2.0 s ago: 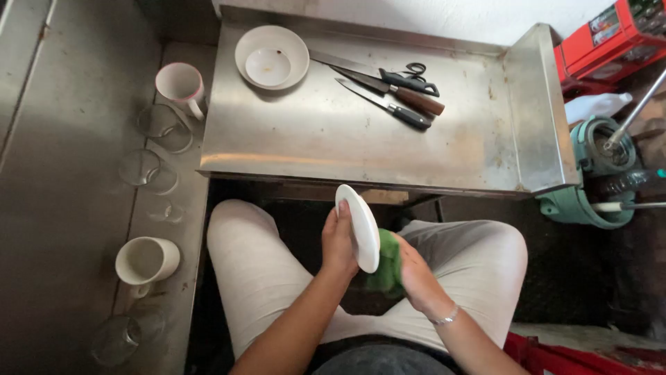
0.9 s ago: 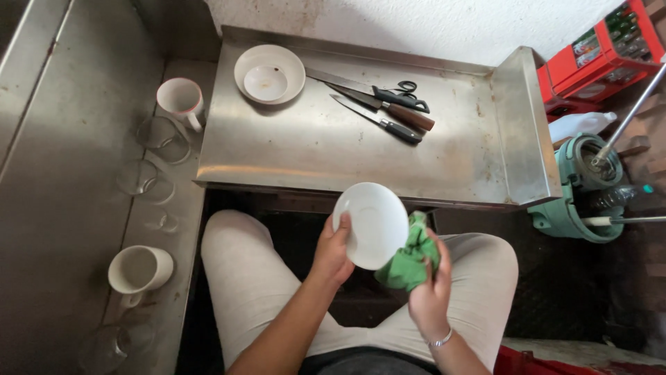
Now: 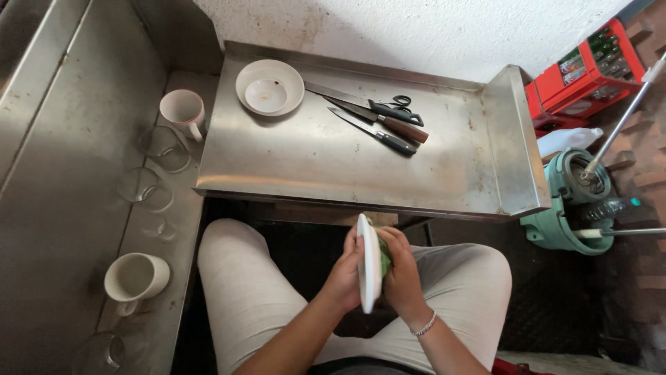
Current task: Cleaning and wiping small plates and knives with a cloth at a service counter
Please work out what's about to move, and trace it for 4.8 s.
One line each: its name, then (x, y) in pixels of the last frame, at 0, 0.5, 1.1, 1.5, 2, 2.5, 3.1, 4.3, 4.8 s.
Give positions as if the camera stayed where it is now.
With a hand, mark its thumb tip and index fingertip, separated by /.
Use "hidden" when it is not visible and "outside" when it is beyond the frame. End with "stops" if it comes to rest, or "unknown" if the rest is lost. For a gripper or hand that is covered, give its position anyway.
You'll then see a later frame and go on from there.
white saucer: (368, 262) (336, 250) (370, 244) (377, 245) (363, 230) (289, 194) (232, 162) (247, 153) (247, 153)
green cloth: (384, 255) (363, 269) (443, 299) (408, 242) (379, 277) (363, 303) (365, 305) stops
left hand: (359, 239)/(364, 221) (344, 234)/(354, 226) (335, 228)/(338, 230) (343, 232)/(354, 222) (326, 224)/(331, 212) (247, 192)/(262, 184) (194, 144)/(206, 150) (287, 193)/(273, 186) (346, 294)/(336, 284)
right hand: (375, 256)/(373, 232) (373, 269)/(365, 245) (434, 289)/(425, 260) (415, 235)/(420, 211) (393, 285)/(371, 270) (364, 301)/(353, 291) stops

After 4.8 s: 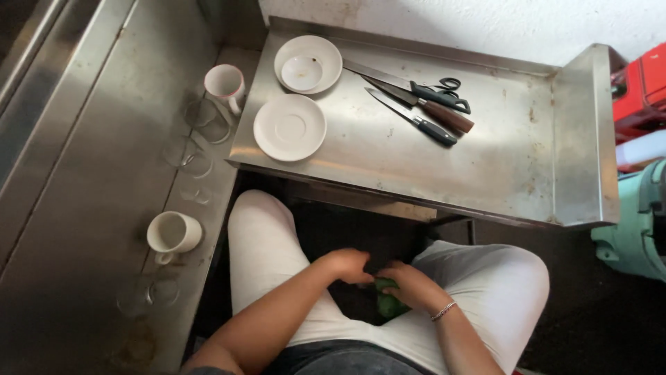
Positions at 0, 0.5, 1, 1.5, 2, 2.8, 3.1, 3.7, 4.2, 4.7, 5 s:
green cloth: (388, 298) (383, 296) (376, 295) (378, 295) (378, 296) (380, 295) (378, 295) (381, 295) (379, 297) (377, 297) (373, 286)
small black-handled knife: (414, 121) (414, 121) (414, 121) (414, 121) (414, 121) (414, 121) (414, 121) (417, 128) (386, 121) (377, 171) (384, 183)
left hand: (368, 282)/(361, 269) (363, 270)/(369, 272) (358, 271)/(366, 261) (361, 273)/(367, 265) (362, 272)/(368, 262) (361, 272)/(367, 263) (362, 269)/(367, 266) (446, 151)/(448, 141) (384, 144)/(376, 128) (371, 202)/(372, 196) (366, 198)/(387, 200)
right hand: (387, 292)/(377, 277) (386, 293)/(375, 277) (384, 295)/(372, 280) (382, 293)/(368, 276) (381, 294)/(368, 276) (381, 292)/(370, 274) (381, 291)/(369, 271) (379, 290)/(374, 276) (380, 292)/(370, 278) (378, 306)/(374, 285) (379, 300)/(370, 277)

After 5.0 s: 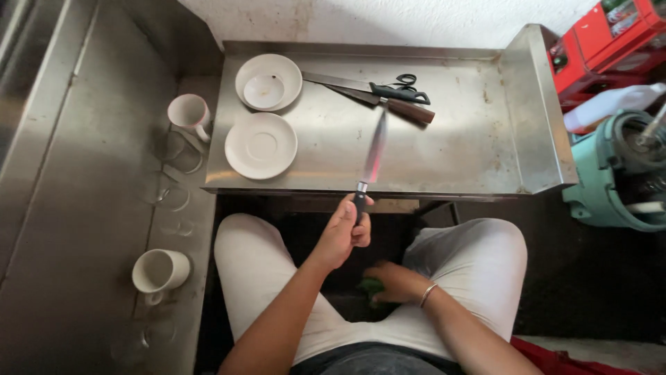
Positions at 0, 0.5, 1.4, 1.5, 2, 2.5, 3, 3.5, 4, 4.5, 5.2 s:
green cloth: (371, 288) (438, 233) (403, 215) (413, 207) (408, 205) (422, 212) (409, 229) (408, 238) (442, 229) (414, 236) (422, 238)
small black-handled knife: (363, 185) (374, 207) (387, 229) (387, 231) (389, 234) (391, 236) (392, 239) (393, 240) (389, 239) (384, 236) (391, 248)
left hand: (348, 203)/(369, 202) (376, 224)/(381, 216) (382, 240)/(384, 247) (383, 242)/(385, 249) (384, 246)/(386, 253) (384, 248)/(384, 254) (385, 251)/(385, 257) (388, 253)/(386, 259) (385, 247)/(385, 255) (381, 242)/(381, 253) (387, 256)/(376, 268)
right hand: (380, 300)/(368, 279) (445, 245)/(444, 227) (405, 234)/(388, 223) (415, 226)/(397, 215) (407, 224)/(389, 220) (417, 214)/(417, 191) (406, 226)/(401, 213) (405, 237)/(406, 227) (463, 205)/(465, 197) (403, 261)/(438, 206) (406, 233)/(425, 221)

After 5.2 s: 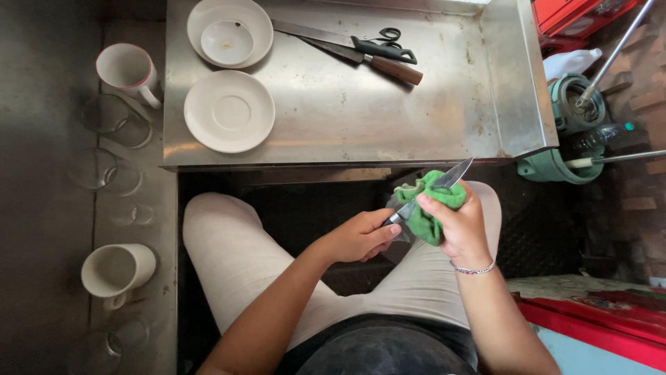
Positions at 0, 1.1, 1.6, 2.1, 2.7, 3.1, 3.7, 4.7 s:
green cloth: (430, 205) (436, 199) (452, 192) (491, 186) (403, 205) (437, 179) (406, 210) (443, 191)
small black-handled knife: (396, 218) (389, 200) (395, 213) (376, 197) (383, 200) (381, 204) (372, 195) (380, 198)
left hand: (395, 226)/(384, 240) (389, 218)/(388, 204) (393, 224)/(394, 214) (378, 207)/(382, 203) (382, 214)/(384, 201) (381, 216)/(381, 205) (375, 206)/(369, 194) (380, 208)/(385, 202)
right hand: (413, 201)/(432, 187) (445, 188)/(447, 177) (443, 178)/(458, 167) (489, 185)/(530, 170) (398, 212)/(393, 197) (431, 190)/(430, 167) (403, 229)/(407, 202) (433, 191)/(447, 175)

